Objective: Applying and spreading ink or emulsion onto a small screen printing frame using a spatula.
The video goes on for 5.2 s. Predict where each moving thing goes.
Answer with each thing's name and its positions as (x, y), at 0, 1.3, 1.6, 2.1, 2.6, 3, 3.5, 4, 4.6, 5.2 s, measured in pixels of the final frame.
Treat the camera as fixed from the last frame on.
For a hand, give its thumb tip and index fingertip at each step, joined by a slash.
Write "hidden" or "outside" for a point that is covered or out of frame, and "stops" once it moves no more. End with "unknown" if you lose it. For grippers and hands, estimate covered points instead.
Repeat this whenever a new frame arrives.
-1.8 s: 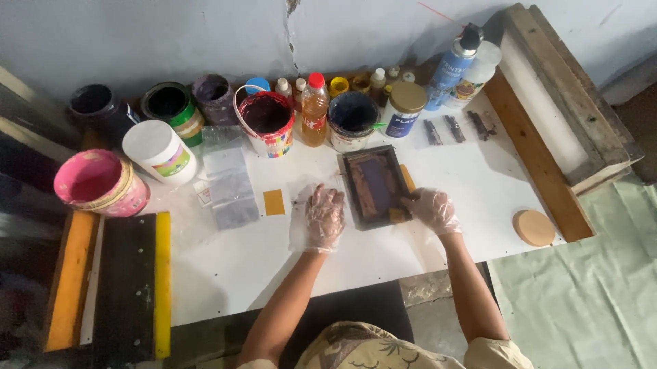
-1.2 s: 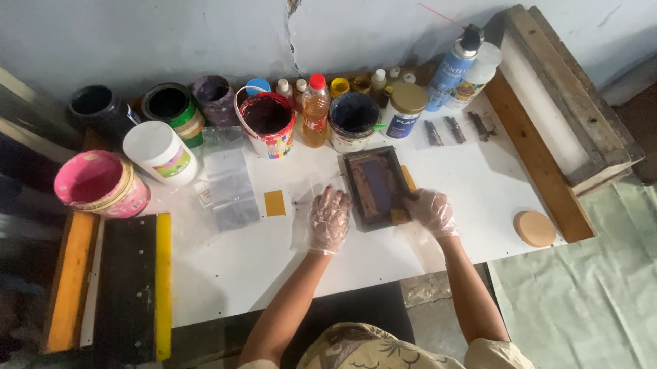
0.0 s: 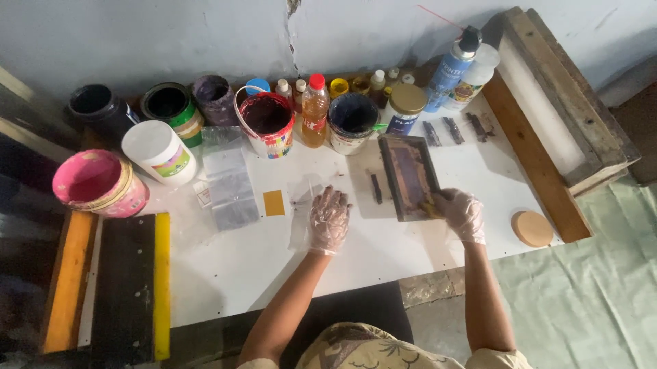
small dark screen printing frame: (410, 177) (355, 188) (338, 191) (343, 190) stops
small ink-stained yellow spatula: (428, 208) (375, 218) (357, 223) (359, 221) stops
left hand: (351, 205)/(345, 196) (309, 192)/(306, 198) (323, 205)/(306, 211) (330, 204)/(314, 207) (331, 204)/(315, 206) (330, 207)/(316, 209) (327, 206)/(317, 210) (327, 208)/(316, 212) (310, 205)/(307, 195) (312, 201)/(305, 196)
right hand: (428, 194)/(433, 194) (378, 204)/(383, 206) (361, 205)/(370, 204) (367, 203)/(376, 203) (376, 197)/(375, 205) (366, 201)/(374, 205) (366, 201)/(376, 203) (363, 203)/(375, 201) (370, 200)/(381, 199) (370, 198)/(385, 197)

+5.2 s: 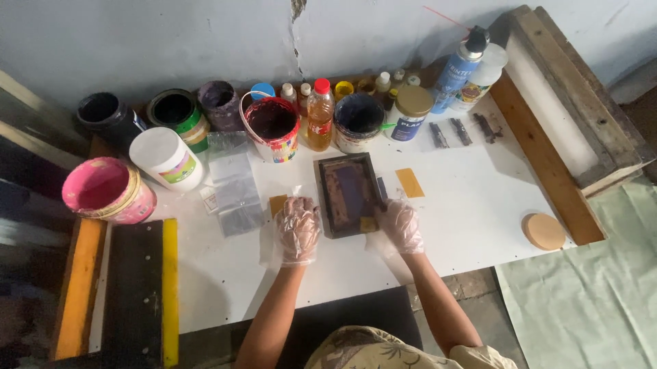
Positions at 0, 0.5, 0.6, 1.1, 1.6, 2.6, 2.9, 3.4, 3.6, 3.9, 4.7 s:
small ink-stained yellow spatula: (368, 223) (368, 223) (368, 223) (367, 224) (367, 184) (356, 210) (365, 216) (342, 176) (349, 191) (355, 206) (354, 174)
left hand: (318, 207)/(311, 202) (315, 202)/(311, 194) (329, 210)/(324, 201) (345, 242)/(344, 230) stops
right hand: (376, 204)/(392, 203) (396, 199)/(398, 205) (384, 207)/(390, 205) (366, 225)/(367, 211) (365, 191)/(365, 183) (364, 210)/(358, 211) (366, 213)/(363, 213) (343, 182)/(336, 175) (351, 199)/(347, 194) (354, 212)/(353, 208) (351, 181)/(350, 175)

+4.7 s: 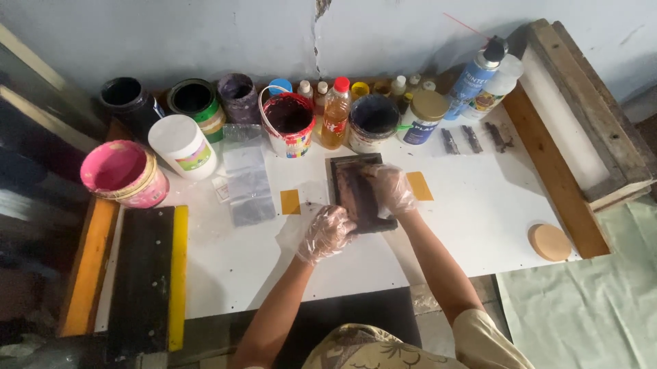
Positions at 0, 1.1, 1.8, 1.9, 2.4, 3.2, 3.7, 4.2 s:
small ink-stained yellow spatula: (365, 172) (364, 177) (367, 203) (369, 208) (382, 217) stops
left hand: (355, 238)/(353, 228) (354, 236)/(355, 227) (355, 235)/(352, 225) (356, 234)/(351, 223) (357, 237)/(356, 226) (357, 237)/(355, 227) (355, 221)/(349, 209) (329, 206)/(328, 204)
right hand: (363, 179)/(362, 173) (360, 180)/(356, 173) (366, 206)/(363, 203) (369, 216)/(367, 212) (382, 215)/(376, 211) (376, 225)/(374, 222) (390, 200)/(393, 197) (379, 205)/(391, 202)

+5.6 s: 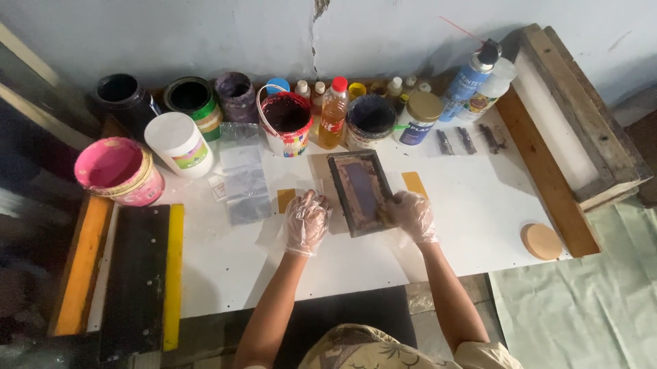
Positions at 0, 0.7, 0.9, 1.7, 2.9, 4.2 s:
small dark screen printing frame: (362, 192) (373, 192) (376, 191) (359, 183) (325, 192) (323, 192)
small ink-stained yellow spatula: (385, 216) (398, 218) (401, 215) (380, 212) (342, 220) (340, 220)
left hand: (325, 209)/(327, 204) (331, 208)/(327, 204) (330, 208)/(325, 206) (298, 188)/(297, 191) (304, 196)/(294, 194) (303, 197)/(294, 196)
right hand: (385, 203)/(390, 201) (394, 204)/(395, 202) (398, 203)/(399, 202) (379, 201)/(385, 201) (342, 206)/(350, 207) (340, 203)/(350, 207)

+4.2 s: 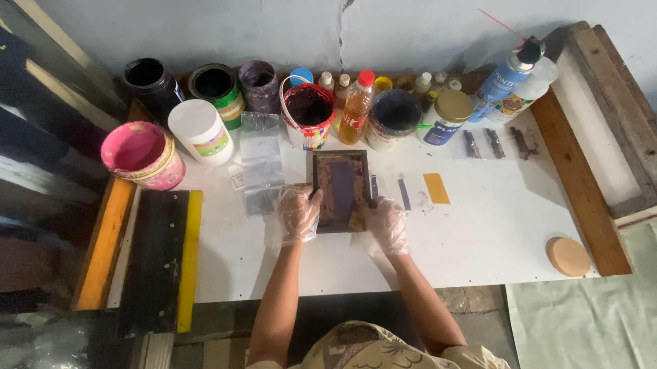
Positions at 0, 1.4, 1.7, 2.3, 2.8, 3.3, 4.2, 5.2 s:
small ink-stained yellow spatula: (356, 219) (356, 221) (356, 219) (358, 177) (339, 180) (347, 213) (351, 184) (347, 215)
right hand: (358, 203)/(367, 206) (346, 238)/(355, 213) (351, 224)/(358, 211) (352, 178)/(353, 170) (337, 186)/(341, 178) (347, 218)/(348, 214) (346, 187)/(352, 184) (353, 212)/(350, 210)

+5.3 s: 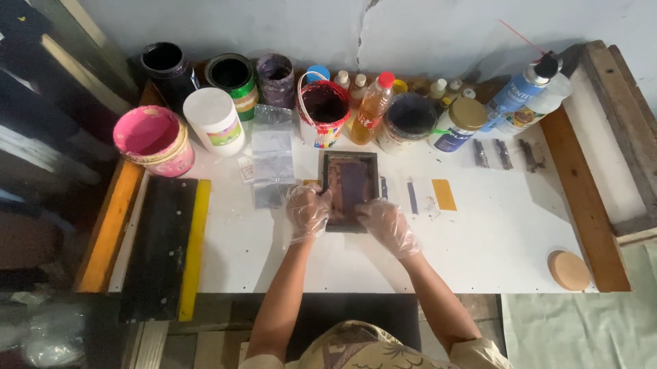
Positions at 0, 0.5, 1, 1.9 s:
small ink-stained yellow spatula: (359, 213) (356, 192) (352, 174) (354, 204)
right hand: (355, 212)/(357, 210) (354, 185)/(355, 179) (349, 177)/(351, 172) (356, 215)/(354, 210)

